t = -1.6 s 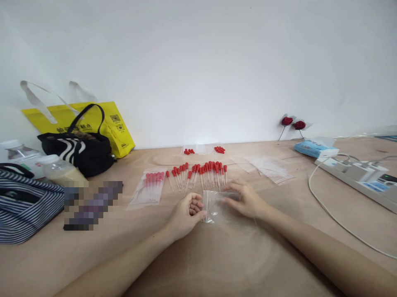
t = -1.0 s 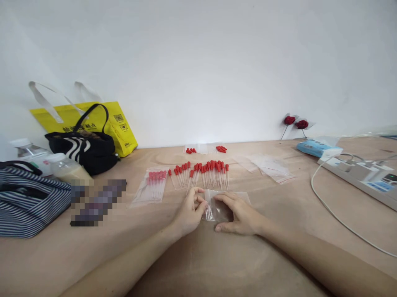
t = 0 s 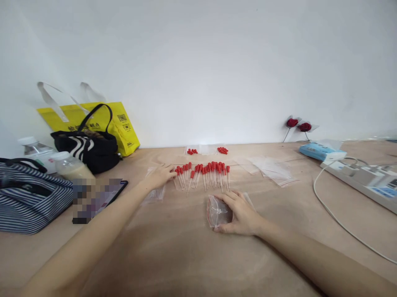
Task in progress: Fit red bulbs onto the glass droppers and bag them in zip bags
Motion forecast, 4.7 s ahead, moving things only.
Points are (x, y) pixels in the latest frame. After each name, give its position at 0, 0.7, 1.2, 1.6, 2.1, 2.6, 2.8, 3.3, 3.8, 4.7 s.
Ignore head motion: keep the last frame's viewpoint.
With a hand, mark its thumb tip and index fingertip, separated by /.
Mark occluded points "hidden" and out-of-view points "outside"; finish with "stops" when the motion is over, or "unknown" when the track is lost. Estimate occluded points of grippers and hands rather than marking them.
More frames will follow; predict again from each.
clear zip bag: (226, 210) (225, 210) (225, 210) (225, 210) (226, 210) (224, 210) (220, 209) (216, 211) (215, 211) (218, 213)
glass dropper with red bulb: (174, 181) (168, 183) (172, 182) (175, 182) (198, 204) (219, 217) (214, 214) (214, 211) (213, 209) (216, 212)
glass dropper with red bulb: (180, 177) (180, 177) (180, 177) (180, 177) (180, 177) (180, 177) (180, 177) (180, 177) (180, 177) (183, 200)
left hand: (172, 176)/(175, 179) (170, 176)/(168, 178) (176, 171)/(173, 168) (174, 171)/(172, 172) (195, 200)/(190, 197) (209, 217)/(212, 219) (202, 213)/(202, 214) (192, 200)/(190, 203) (183, 158)/(181, 157) (173, 193)/(172, 195)
right hand: (218, 233)/(212, 198) (218, 233)/(213, 197) (218, 233)/(212, 198) (218, 232)/(212, 197) (217, 232)/(211, 197) (213, 236)/(209, 197) (221, 236)/(213, 197) (226, 236)/(217, 199) stops

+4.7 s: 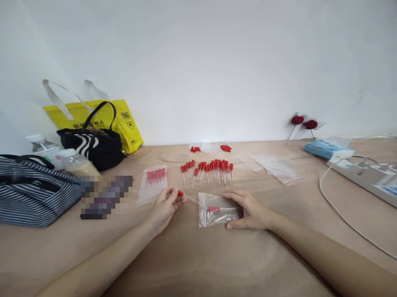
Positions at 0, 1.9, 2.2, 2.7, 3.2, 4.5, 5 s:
glass dropper with red bulb: (187, 197) (222, 201) hidden hidden hidden hidden hidden
glass dropper with red bulb: (184, 175) hidden (175, 177) (195, 202) (221, 211) hidden hidden
glass dropper with red bulb: (186, 175) (186, 175) (186, 175) (186, 175) (186, 175) (185, 198) (198, 209)

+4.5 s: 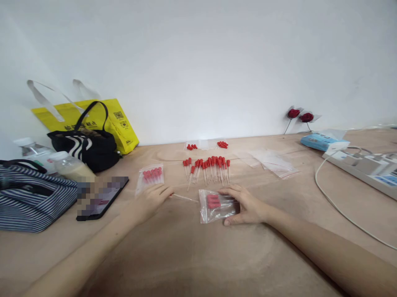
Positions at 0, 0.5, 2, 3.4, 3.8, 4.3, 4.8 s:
glass dropper with red bulb: (181, 196) (192, 207) hidden hidden hidden hidden hidden
glass dropper with red bulb: (191, 176) (191, 176) (191, 175) (183, 186) (188, 197) (200, 202) (218, 205)
left hand: (168, 195)/(171, 198) (183, 206)/(187, 208) (193, 185)/(187, 180) (177, 177)/(172, 174) (182, 193)/(175, 192) (194, 207)/(189, 200) (205, 207)/(204, 203)

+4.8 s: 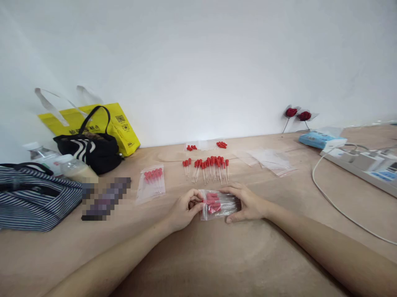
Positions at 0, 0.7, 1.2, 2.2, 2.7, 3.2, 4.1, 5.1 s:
clear zip bag: (221, 204) (224, 202) (226, 203) (224, 204) (204, 202) (160, 172) stops
clear zip bag: hidden hidden hidden hidden hidden hidden (267, 161) (204, 216)
left hand: (204, 205)/(203, 202) (209, 198)/(210, 201) (210, 200)/(210, 202) (209, 197)/(200, 197) (188, 188)/(184, 188) (147, 170)/(146, 167) (191, 177)/(190, 177) (202, 213)/(211, 194)
right hand: (229, 225)/(218, 193) (228, 217)/(220, 188) (232, 184)/(227, 182) (228, 198)/(226, 195) (226, 204)/(221, 198) (226, 204)/(221, 200) (248, 161)/(250, 164) (216, 238)/(216, 234)

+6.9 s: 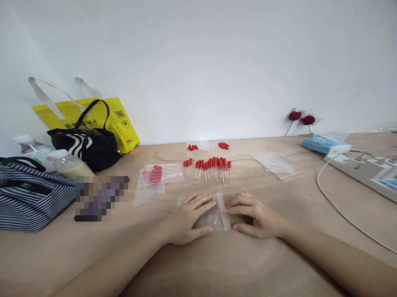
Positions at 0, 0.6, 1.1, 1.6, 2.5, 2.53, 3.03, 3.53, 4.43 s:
clear zip bag: (208, 214) (208, 214) (209, 212) (209, 211) (209, 209) (209, 210) (210, 211) (214, 214) (217, 213)
glass dropper with red bulb: (230, 170) (230, 170) (230, 170) (229, 169) (239, 189) (238, 190) (215, 209) (216, 216) (217, 214)
glass dropper with red bulb: hidden hidden hidden hidden (228, 170) (228, 170) (228, 170) (228, 170) (237, 168)
left hand: (212, 232)/(218, 206) (212, 232)/(219, 205) (206, 224)/(209, 196) (205, 224)/(209, 199) (207, 222)/(209, 198) (207, 222)/(209, 198) (211, 223)/(213, 199) (200, 229)/(208, 207) (202, 230)/(209, 208)
right hand: (236, 230)/(226, 216) (235, 244)/(219, 220) (239, 252)/(217, 222) (224, 159)/(225, 161) (250, 175)/(251, 181) (250, 176)/(251, 182) (225, 204)/(229, 203) (225, 211)/(227, 216) (239, 154)/(240, 160)

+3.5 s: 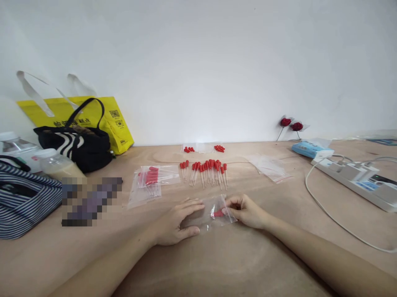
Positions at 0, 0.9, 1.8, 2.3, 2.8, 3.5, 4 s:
glass dropper with red bulb: (225, 172) (234, 171) (238, 192) (216, 209) stops
glass dropper with red bulb: (223, 177) (223, 177) (223, 177) (223, 177) (223, 177) (242, 177) (240, 196)
right hand: (222, 212)/(224, 217) (235, 157)/(236, 163) (250, 182)/(249, 184) (224, 204)/(224, 205) (229, 171)/(229, 175) (242, 164)/(242, 167) (248, 183)/(248, 184)

